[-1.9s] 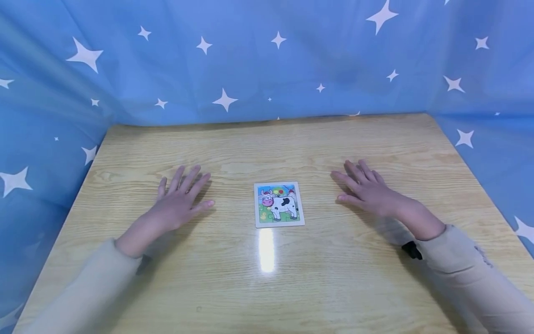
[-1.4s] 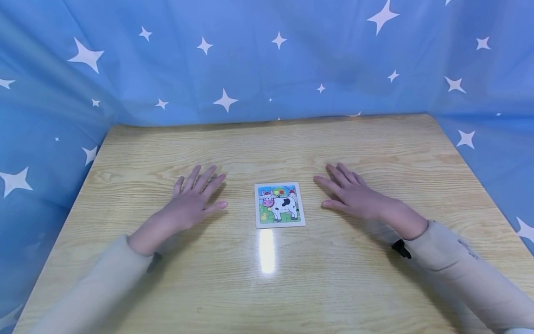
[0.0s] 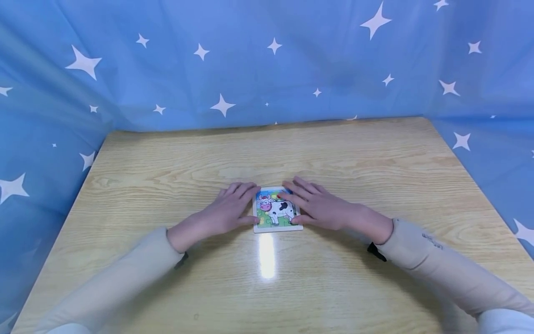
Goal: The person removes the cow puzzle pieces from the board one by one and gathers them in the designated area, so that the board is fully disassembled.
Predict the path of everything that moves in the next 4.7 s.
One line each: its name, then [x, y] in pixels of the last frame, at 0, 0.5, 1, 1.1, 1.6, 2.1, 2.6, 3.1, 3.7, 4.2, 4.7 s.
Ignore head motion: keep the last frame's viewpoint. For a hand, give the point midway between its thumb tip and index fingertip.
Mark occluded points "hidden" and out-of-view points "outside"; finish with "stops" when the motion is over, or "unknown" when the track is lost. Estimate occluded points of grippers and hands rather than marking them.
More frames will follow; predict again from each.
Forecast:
right hand: [293, 207] [287, 212] [283, 215] stops

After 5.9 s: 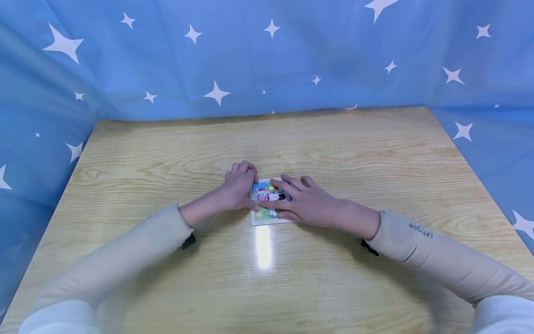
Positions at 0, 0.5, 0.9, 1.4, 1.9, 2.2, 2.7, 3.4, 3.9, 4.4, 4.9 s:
blue puzzle piece with cow horns: [261, 188] [261, 188] [260, 188] [260, 188] [259, 188] [259, 188] [258, 188] [239, 181] [222, 183] [205, 188] [192, 191]
left hand: [265, 197] [265, 197] [265, 198] [265, 195] [263, 196] [261, 193] [257, 185] [239, 176] [222, 178] [206, 183] [192, 185]

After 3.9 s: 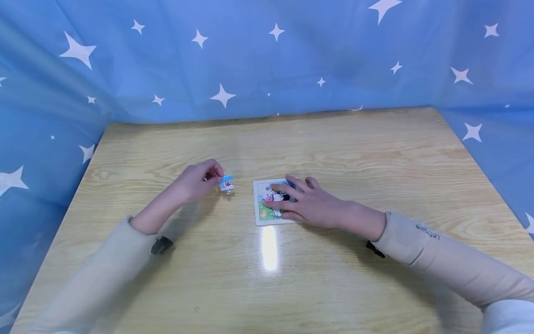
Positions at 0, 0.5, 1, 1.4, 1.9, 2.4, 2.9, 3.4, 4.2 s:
blue puzzle piece with cow horns: [227, 184] [211, 188] [198, 191] [192, 192] stops
left hand: [227, 179] [212, 184] [198, 186] [195, 187] [191, 188] [190, 186] [203, 185] [232, 189] [257, 201]
right hand: [281, 211] [280, 211] [281, 211] [281, 211] [280, 210] [281, 210] [281, 210] [283, 204] [290, 198]

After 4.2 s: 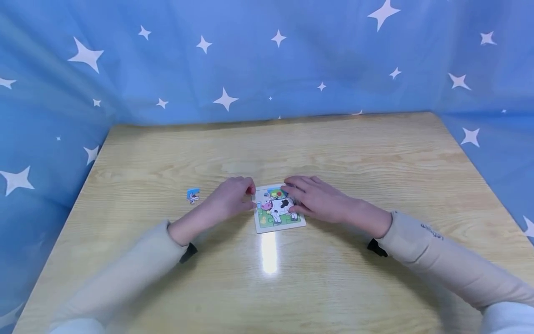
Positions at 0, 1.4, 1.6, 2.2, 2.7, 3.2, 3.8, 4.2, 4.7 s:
puzzle piece with yellow and red trees: [276, 194] [276, 194] [276, 194] [277, 193] [277, 193] [271, 190] [254, 190] [244, 190] [231, 190]
left hand: [259, 202] [273, 202] [273, 202] [272, 199] [273, 196] [268, 191] [250, 190] [240, 192] [226, 191]

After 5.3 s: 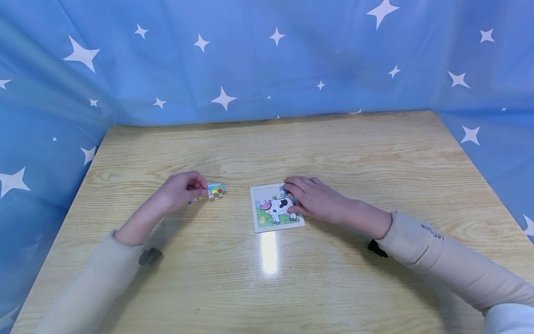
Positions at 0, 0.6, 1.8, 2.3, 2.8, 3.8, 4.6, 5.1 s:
left hand: [213, 191] [205, 192] [206, 191] [229, 196] [247, 199] [271, 200] [285, 198] [287, 200]

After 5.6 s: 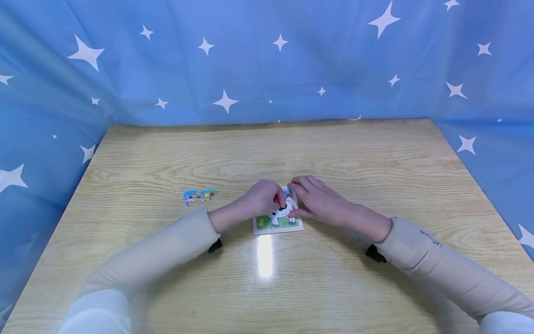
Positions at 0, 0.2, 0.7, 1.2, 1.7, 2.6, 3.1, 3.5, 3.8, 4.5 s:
blue puzzle piece with red-roofed barn: [288, 195] [288, 195] [288, 195] [286, 195] [287, 195] [284, 193] [268, 195] [257, 192] [249, 191] [233, 190]
left hand: [286, 207] [286, 202] [286, 203] [286, 205] [286, 204] [284, 191] [269, 189] [258, 187] [249, 187] [234, 184]

